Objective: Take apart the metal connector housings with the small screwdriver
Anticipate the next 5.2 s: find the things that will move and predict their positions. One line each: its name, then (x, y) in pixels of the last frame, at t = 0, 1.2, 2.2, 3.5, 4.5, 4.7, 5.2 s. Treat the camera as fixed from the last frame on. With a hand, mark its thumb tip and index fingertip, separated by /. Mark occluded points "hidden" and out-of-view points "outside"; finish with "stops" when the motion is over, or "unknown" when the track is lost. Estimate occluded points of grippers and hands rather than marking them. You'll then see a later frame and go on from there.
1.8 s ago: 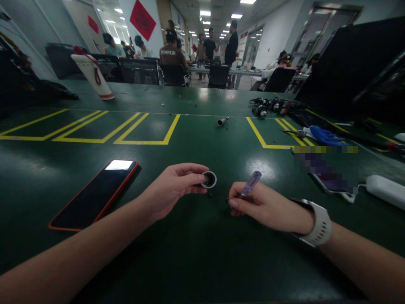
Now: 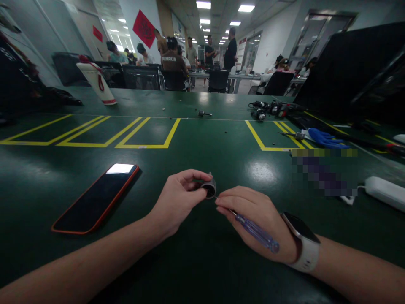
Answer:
small screwdriver with clear purple handle: (250, 226) (248, 225) (253, 211) (248, 231) (242, 182) (242, 177) (259, 200)
right hand: (223, 212)/(214, 209) (223, 210)/(214, 208) (224, 202)/(217, 206) (223, 212)/(214, 210) (226, 188)/(231, 199) (226, 182)/(230, 191) (231, 197)/(224, 198)

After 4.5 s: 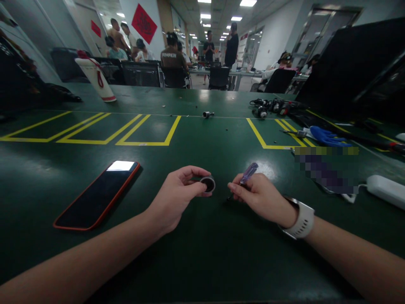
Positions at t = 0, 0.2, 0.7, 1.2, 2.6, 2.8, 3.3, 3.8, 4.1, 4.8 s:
small screwdriver with clear purple handle: (244, 180) (244, 175) (262, 197) (257, 219) (237, 183) (239, 178) (243, 177) (257, 209) (262, 206) (255, 224)
round metal connector housing: (208, 185) (209, 183) (213, 186) (214, 193) (206, 174) (206, 174) (208, 176) (218, 189) (217, 190) (214, 188)
left hand: (210, 185)/(211, 175) (210, 183)/(212, 173) (216, 186)/(216, 174) (218, 189)/(218, 181) (206, 173)/(207, 164) (205, 173)/(207, 163) (210, 179)/(209, 167) (218, 189)/(218, 177) stops
right hand: (228, 185)/(232, 196) (227, 180)/(231, 189) (233, 194)/(227, 195) (226, 205)/(220, 204) (219, 189)/(218, 196) (221, 184)/(222, 193) (229, 177)/(228, 186) (226, 198)/(219, 198) (227, 198)/(223, 202) (226, 205)/(217, 205)

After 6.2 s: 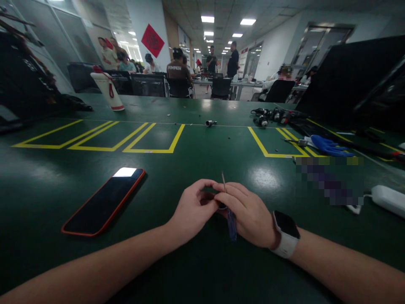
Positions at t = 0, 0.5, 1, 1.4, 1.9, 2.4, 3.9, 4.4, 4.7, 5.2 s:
small screwdriver with clear purple handle: (230, 215) (262, 147) (269, 146) (286, 136) (256, 136) (230, 137) (272, 159) hidden hidden hidden
round metal connector housing: (220, 203) hidden hidden hidden (287, 140) (287, 140) (287, 140) (281, 142) (279, 142) (277, 141)
left hand: (223, 201)/(223, 185) (219, 195)/(221, 182) (225, 195)/(230, 184) (234, 178)/(238, 171) (235, 178)/(237, 171) (233, 176)/(236, 170) (209, 151)/(211, 147) (210, 152)/(212, 148) stops
right hand: (221, 204)/(214, 199) (262, 150)/(257, 144) (266, 149)/(267, 143) (282, 135)/(285, 133) unknown

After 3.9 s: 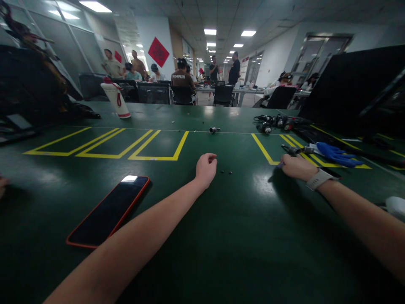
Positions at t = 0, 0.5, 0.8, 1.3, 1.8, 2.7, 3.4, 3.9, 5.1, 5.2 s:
small screwdriver with clear purple handle: (278, 167) hidden hidden hidden (251, 192) (205, 135) (235, 152) (249, 186) (254, 167) (254, 168)
round metal connector housing: (293, 151) (288, 151) (286, 151) (284, 150) (266, 134) stops
round metal connector housing: (214, 130) (214, 130) (214, 130) (214, 130) (214, 130) hidden (224, 150) (227, 179) (216, 179) (217, 179)
right hand: (279, 167)/(281, 162) (293, 158)/(294, 153) unknown

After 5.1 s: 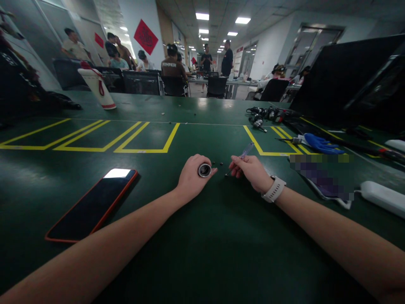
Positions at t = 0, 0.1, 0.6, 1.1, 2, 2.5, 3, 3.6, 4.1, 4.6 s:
small screwdriver with clear purple handle: (242, 157) (243, 158) (246, 169) (240, 178) (235, 183) (235, 186) (233, 186) (245, 159) (241, 161) (246, 160)
round metal connector housing: (204, 170) (205, 170) (206, 171) (213, 168) (213, 168) (211, 171) (211, 171) stops
left hand: (216, 170)/(210, 169) (216, 170)/(210, 167) (216, 178)/(214, 166) (212, 176)/(215, 159) (212, 172)/(215, 160) (214, 170)/(217, 161) (214, 169)/(217, 161) (211, 170)/(214, 159) stops
right hand: (229, 156)/(231, 168) (232, 153)/(230, 165) (228, 167)/(225, 171) (224, 174)/(220, 178) (220, 179)/(215, 180) (220, 181)/(215, 181) (219, 182)/(215, 182) (232, 157)/(231, 161) (230, 162)/(228, 164) (232, 161)/(229, 165)

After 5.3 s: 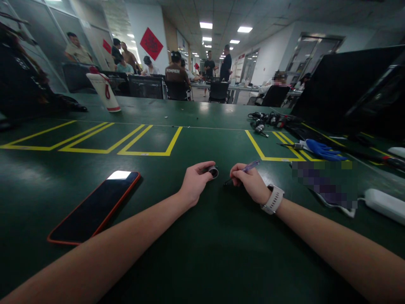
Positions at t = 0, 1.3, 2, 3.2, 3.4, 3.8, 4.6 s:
small screwdriver with clear purple handle: (244, 171) (245, 167) (247, 166) (249, 172) (242, 193) (236, 196) (238, 196)
right hand: (232, 173)/(230, 178) (228, 165)/(225, 181) (228, 168)/(225, 179) (228, 171)/(227, 176) (222, 182)/(222, 182) (222, 183)/(218, 184) (222, 184)/(219, 184)

